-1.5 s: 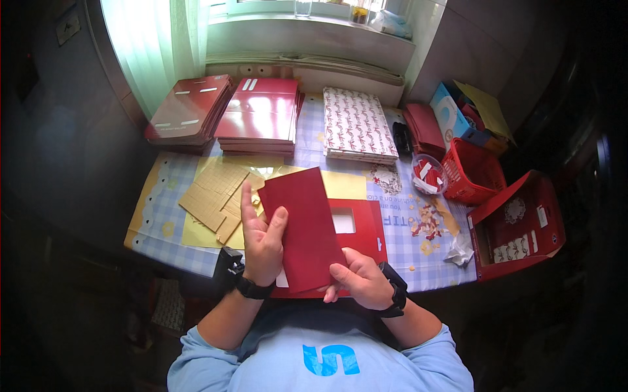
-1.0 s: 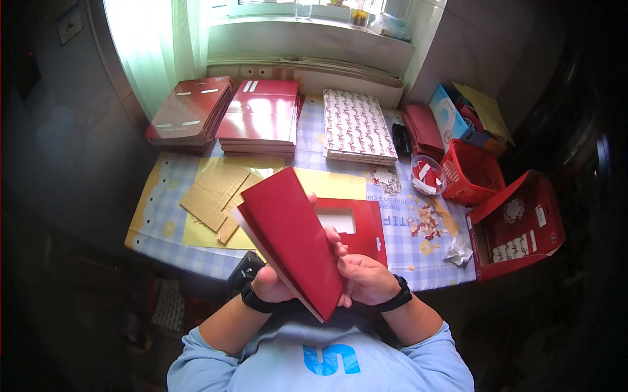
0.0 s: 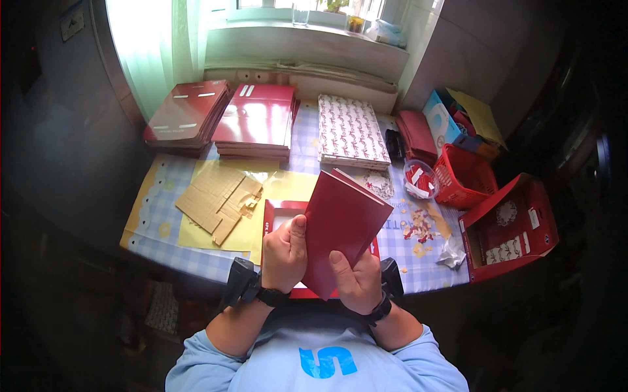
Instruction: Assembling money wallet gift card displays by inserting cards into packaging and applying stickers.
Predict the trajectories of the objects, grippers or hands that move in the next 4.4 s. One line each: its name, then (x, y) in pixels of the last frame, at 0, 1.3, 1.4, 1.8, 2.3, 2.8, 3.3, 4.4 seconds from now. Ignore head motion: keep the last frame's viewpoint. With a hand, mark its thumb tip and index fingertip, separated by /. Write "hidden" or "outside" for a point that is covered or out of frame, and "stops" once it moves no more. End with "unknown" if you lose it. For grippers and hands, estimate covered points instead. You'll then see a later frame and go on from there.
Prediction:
bunch of red money wallets and envelopes: (341, 229) (332, 219) (331, 216) (325, 229) (300, 197) (279, 179) (283, 182) (286, 181)
left hand: (300, 217)/(311, 226) (307, 216)/(302, 202) (314, 223)/(299, 195) (337, 260)/(322, 214) (308, 219)/(306, 191) (290, 196)/(279, 168) (296, 199)/(285, 174) (294, 196)/(287, 176)
right hand: (333, 255)/(331, 240) (327, 258)/(324, 244) (326, 260)/(327, 242) (330, 268)/(328, 238) (370, 215)/(372, 197) (418, 142)/(426, 140) (419, 147)/(424, 146) (424, 143)/(426, 141)

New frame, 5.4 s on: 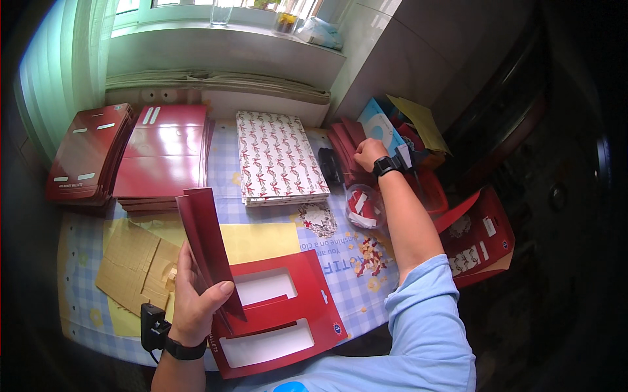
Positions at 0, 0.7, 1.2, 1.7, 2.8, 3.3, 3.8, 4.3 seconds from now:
bunch of red money wallets and envelopes: (209, 253) (210, 253) (210, 254) hidden (216, 250) (222, 248) (235, 259) (279, 272)
single dark red envelope: (354, 137) (354, 136) (353, 136) (353, 134) (373, 123) (277, 241) (254, 251) hidden
right hand: (356, 156)/(357, 154) (355, 153)/(358, 153) (356, 154)/(358, 152) (355, 154)/(358, 151) (374, 137)/(371, 133) (317, 277)/(317, 220) (269, 306)/(287, 252) (303, 291)/(296, 274)

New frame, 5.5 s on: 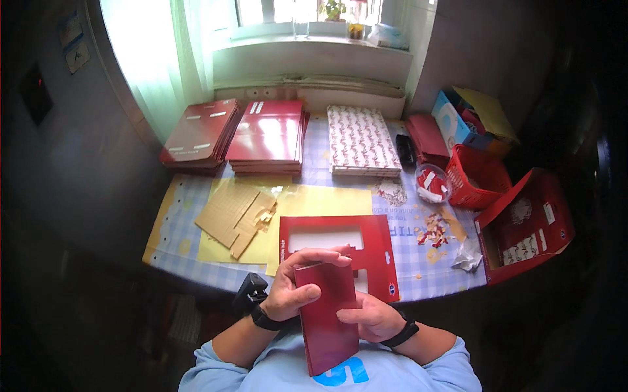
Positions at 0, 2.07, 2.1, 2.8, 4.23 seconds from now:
bunch of red money wallets and envelopes: (329, 314) (229, 250) (230, 250) (199, 261) (303, 309)
small adhesive foam square: hidden (246, 237) (247, 237) (251, 237) (304, 303)
left hand: (314, 291)/(333, 254) (217, 246)/(222, 230) (218, 246)/(221, 230) (191, 259)/(190, 233) (301, 325)/(292, 287)
right hand: (340, 312)/(317, 292) (251, 237)/(249, 234) (251, 236)/(250, 233) (258, 238)/(254, 237) (314, 322)/(307, 307)

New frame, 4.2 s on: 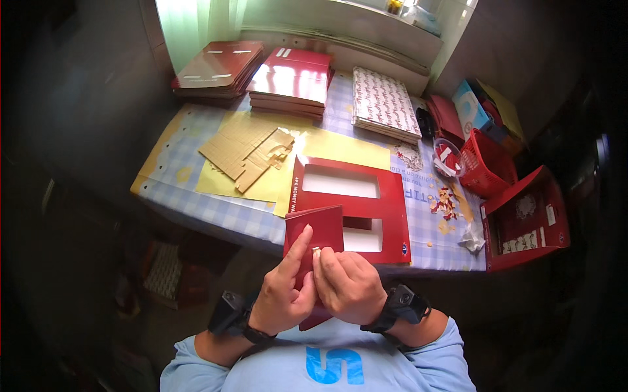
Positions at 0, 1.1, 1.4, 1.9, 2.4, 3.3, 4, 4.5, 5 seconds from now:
bunch of red money wallets and envelopes: (314, 257) (298, 270) (293, 281) (226, 241) (227, 194) (228, 193) (323, 233) (359, 238) (368, 242)
small adhesive foam square: hidden hidden hidden hidden hidden hidden (335, 218) (362, 234) (370, 236)
left hand: (308, 277)/(307, 229) (287, 274)/(258, 225) (286, 285)/(290, 257) (215, 240)/(211, 215) (212, 187)/(214, 166) (213, 186)/(215, 166) (310, 242)/(292, 187) (350, 258)/(346, 203) (357, 257)/(361, 207)
right hand: (324, 275)/(320, 255) (291, 232)/(299, 223) (292, 242)/(283, 224) (260, 168)/(263, 167) (261, 173)/(262, 170) (253, 169)/(253, 167) (344, 230)/(342, 217) (365, 253)/(364, 233) (374, 249)/(376, 236)

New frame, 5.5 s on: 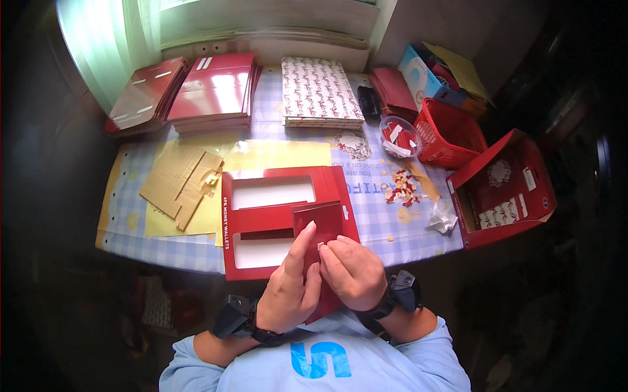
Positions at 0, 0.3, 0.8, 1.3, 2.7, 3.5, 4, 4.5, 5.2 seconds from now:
bunch of red money wallets and envelopes: (319, 255) (325, 256) (315, 254) (308, 256) (306, 270) (303, 251) (300, 237) (295, 237) (295, 229)
small adhesive foam square: (321, 245) (325, 242) (312, 239) (307, 243) (305, 257) (299, 238) (295, 222) (293, 222) (290, 211)
white paper wreath decoration: (354, 146) (354, 146) (354, 146) (354, 146) (354, 146) (354, 146) (354, 146) (350, 144) (347, 186)
left hand: (314, 268)/(312, 224) (316, 262)/(316, 223) (302, 258)/(311, 255) (294, 261)/(304, 257) (294, 277)/(304, 269) (292, 256)/(287, 235) (287, 239)/(290, 234) (284, 241)/(288, 235) (281, 230)/(292, 224)
right hand: (328, 263)/(324, 245) (357, 240)/(362, 232) (419, 190)/(422, 196) (414, 213)/(424, 188) (236, 371)/(189, 383) (355, 243)/(357, 236) (371, 165)/(376, 166) (355, 155)/(358, 155) (373, 191)/(370, 183)

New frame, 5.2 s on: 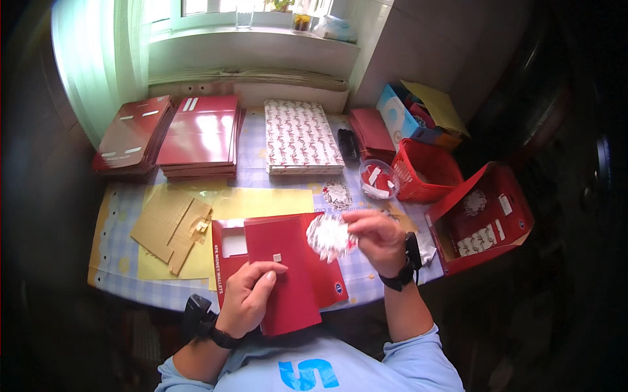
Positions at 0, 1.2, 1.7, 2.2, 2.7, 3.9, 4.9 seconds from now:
bunch of red money wallets and envelopes: (283, 274) (293, 286) (294, 293) (289, 296) (302, 317) (296, 300) (300, 288)
small adhesive foam square: hidden hidden hidden hidden hidden (294, 286) (298, 274)
white paper wreath decoration: (330, 236) (320, 278) (292, 286) (289, 285) (293, 303) hidden hidden
left hand: (270, 275)/(280, 270) (288, 299)/(290, 285) (286, 310)/(276, 256) (281, 313)/(269, 261) (288, 319)/(295, 267) (291, 312)/(279, 273) (292, 296)/(288, 261)
right hand: (353, 235)/(351, 230) (325, 304)/(325, 264) (303, 306)/(291, 276) (292, 316)/(289, 280) (304, 290)/(281, 247) (309, 293)/(309, 288) (372, 240)/(374, 237)

